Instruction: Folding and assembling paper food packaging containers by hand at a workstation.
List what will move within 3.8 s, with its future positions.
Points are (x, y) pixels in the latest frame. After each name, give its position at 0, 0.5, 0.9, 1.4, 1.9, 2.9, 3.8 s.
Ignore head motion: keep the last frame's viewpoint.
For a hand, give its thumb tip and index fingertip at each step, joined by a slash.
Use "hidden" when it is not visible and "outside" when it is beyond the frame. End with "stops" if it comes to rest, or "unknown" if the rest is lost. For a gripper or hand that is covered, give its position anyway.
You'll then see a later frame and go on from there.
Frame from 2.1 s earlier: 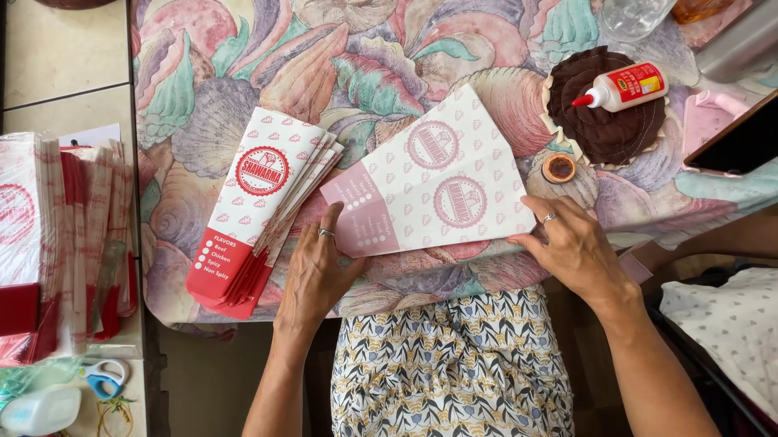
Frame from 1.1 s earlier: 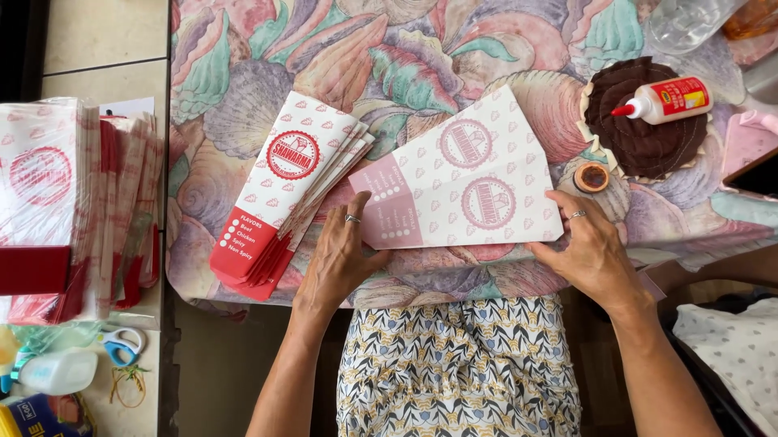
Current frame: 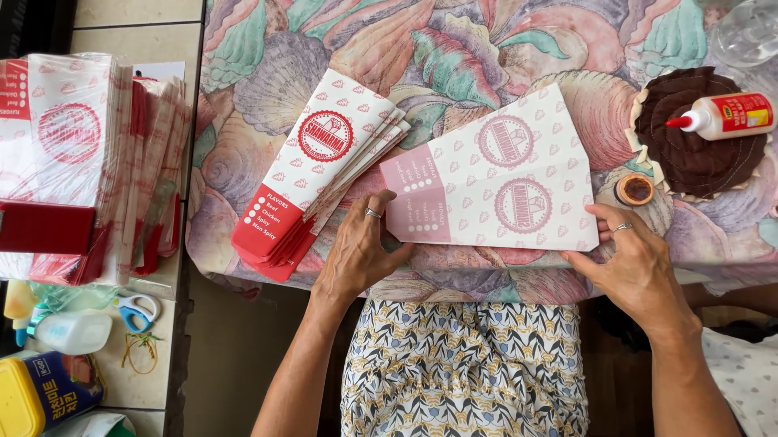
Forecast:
left hand: (409, 245)/(393, 197) (409, 244)/(390, 188) (408, 240)/(398, 218) (417, 243)/(399, 216) (417, 242)/(401, 221) (419, 242)/(400, 221) (417, 230)/(403, 220)
right hand: (570, 255)/(591, 209) (570, 257)/(591, 212) (571, 253)/(592, 215) (527, 250)/(533, 223) (486, 245)/(490, 242) (489, 240)/(492, 240) (475, 244)/(477, 235)

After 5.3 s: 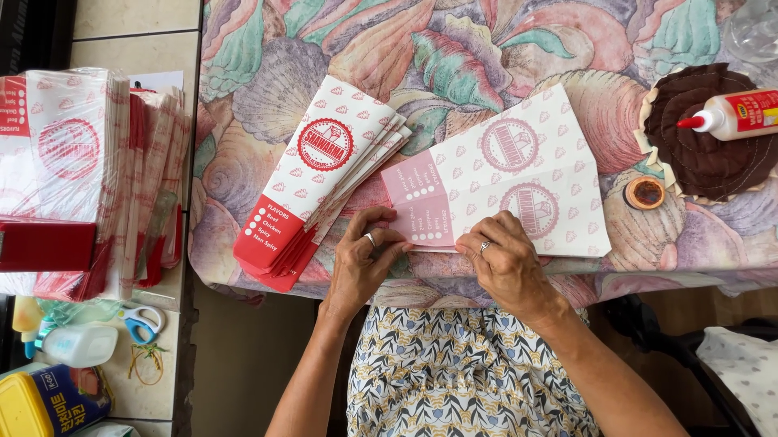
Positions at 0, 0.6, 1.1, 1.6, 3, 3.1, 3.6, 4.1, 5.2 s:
left hand: (411, 242)/(403, 241) (411, 235)/(401, 241) (408, 234)/(383, 225) (426, 269)/(432, 270) (466, 311)/(479, 246) (463, 311)/(479, 246) (456, 305)/(485, 245) (454, 301)/(486, 245) (452, 299)/(486, 244)
right hand: (454, 244)/(460, 249) (461, 237)/(461, 238) (463, 239)/(465, 239) (462, 241)/(467, 243) (522, 243)/(525, 244) (523, 244)/(526, 244) (531, 247)/(536, 248) (537, 247)/(543, 242) (573, 243)/(585, 241)

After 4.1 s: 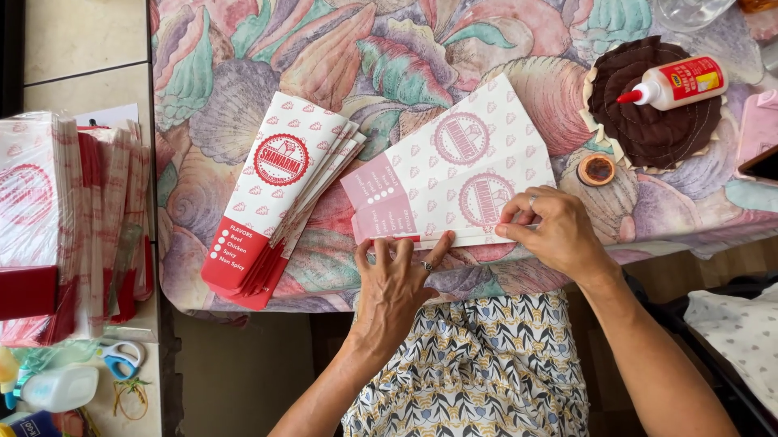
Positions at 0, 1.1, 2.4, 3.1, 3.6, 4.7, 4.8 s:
small round orange cap: (596, 170) (596, 170) (471, 242) (547, 229) (512, 234) (439, 237) (456, 234)
left hand: (428, 294)/(448, 235) (427, 292)/(449, 234) (423, 281)/(445, 234) (425, 286)/(442, 235) (427, 282)/(439, 233) (426, 276)/(408, 231) (429, 274)/(409, 228)
right hand: (499, 231)/(502, 225) (532, 223)/(542, 220) (470, 249)/(460, 236) (540, 238)/(537, 220) (506, 241)/(501, 226) (434, 249)/(428, 233) (451, 249)/(443, 224)

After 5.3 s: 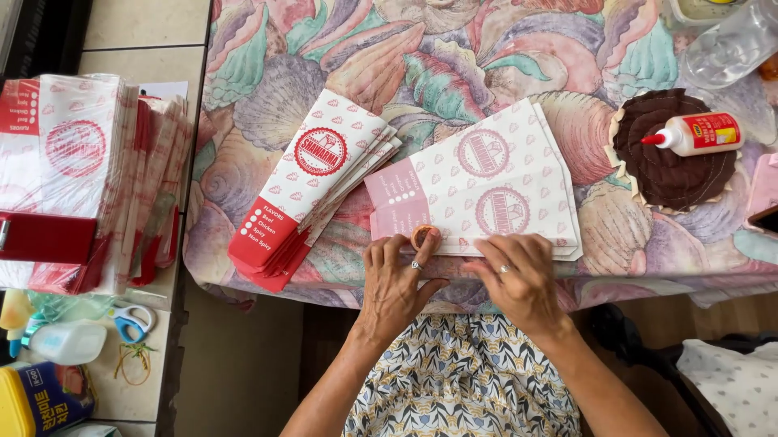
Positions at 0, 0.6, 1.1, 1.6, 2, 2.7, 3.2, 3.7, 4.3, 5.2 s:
red and white shawarma paper wrapper: (477, 185) (473, 188) (472, 188) (474, 188) (474, 188) (476, 188) (477, 173) (472, 178) (468, 195) (487, 213)
small round orange cap: (424, 237) hidden hidden hidden (353, 226) stops
left hand: (443, 279)/(432, 233) (421, 249)/(415, 235) (451, 253)/(447, 239) (459, 254)/(456, 241) (369, 232)/(363, 220) (451, 270)/(462, 252) (464, 266)/(460, 244) (468, 257)/(453, 225) (467, 257)/(453, 223) (422, 228)/(429, 222)
right hand: (470, 263)/(477, 243) (476, 256)/(482, 248) (475, 255)/(479, 248) (476, 255)/(478, 247) (470, 260)/(476, 244) (479, 244)/(488, 249) (474, 230)/(485, 240) (453, 131)/(452, 126) (475, 162)/(478, 164) (462, 230)/(461, 229)

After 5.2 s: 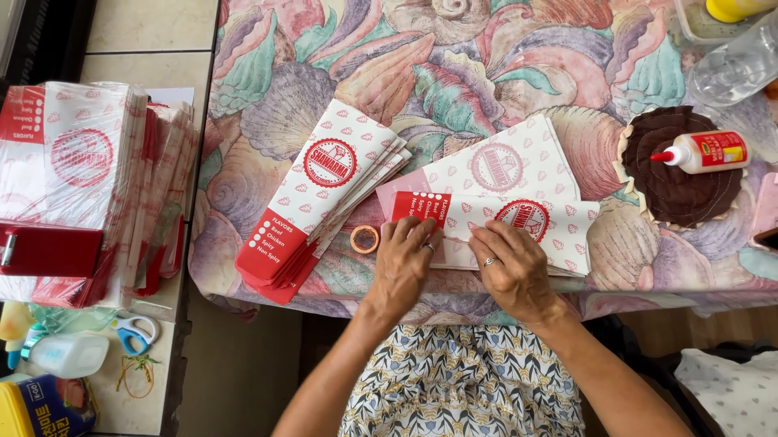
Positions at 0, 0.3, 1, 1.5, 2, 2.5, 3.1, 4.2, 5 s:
left hand: (433, 242)/(440, 236) (432, 240)/(428, 244) (433, 238)/(423, 249) (439, 236)/(429, 247) (436, 240)/(440, 244) (445, 238)/(449, 242) (445, 240)/(451, 243) (507, 308)/(500, 237) (465, 279)/(490, 254)
right hand: (472, 244)/(472, 243) (475, 244)/(474, 243) (551, 269)/(547, 264) (553, 269)/(547, 265) (550, 263)/(548, 263) (557, 269)/(553, 266) (568, 269)/(564, 268) (570, 267)/(550, 260) (423, 233)/(416, 226)

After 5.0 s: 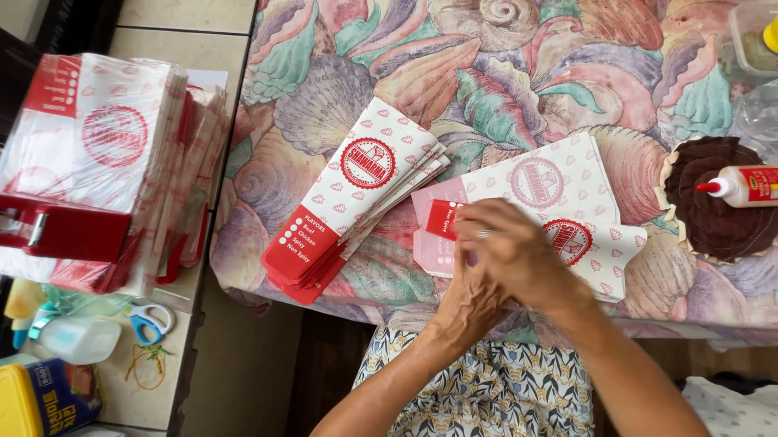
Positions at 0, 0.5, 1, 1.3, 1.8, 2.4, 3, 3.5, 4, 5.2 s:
red and white shawarma paper wrapper: (547, 245) (543, 242) (532, 241) (539, 240) (530, 238) (530, 240) (536, 236) (532, 228) (386, 170) (371, 191)
small round orange cap: hidden hidden (599, 220) hidden hidden hidden (667, 250) (661, 249) (668, 253) (672, 252)
left hand: (496, 294)/(524, 271) (495, 297)/(527, 277) (508, 292)/(543, 260) (502, 301)/(534, 273) (507, 307)/(540, 260) (516, 323)/(539, 261) (494, 261)/(533, 256) (493, 260)/(530, 248) (339, 168)/(347, 167) (435, 282)/(441, 215)
right hand: (463, 245)/(456, 237) (433, 214)/(430, 205) (595, 236)/(595, 220) (434, 222)/(432, 215) (595, 230)/(594, 218) (544, 223)/(539, 212) (651, 250)/(658, 238) (650, 251)/(657, 240) (655, 251)/(662, 241) (597, 305)/(623, 253)

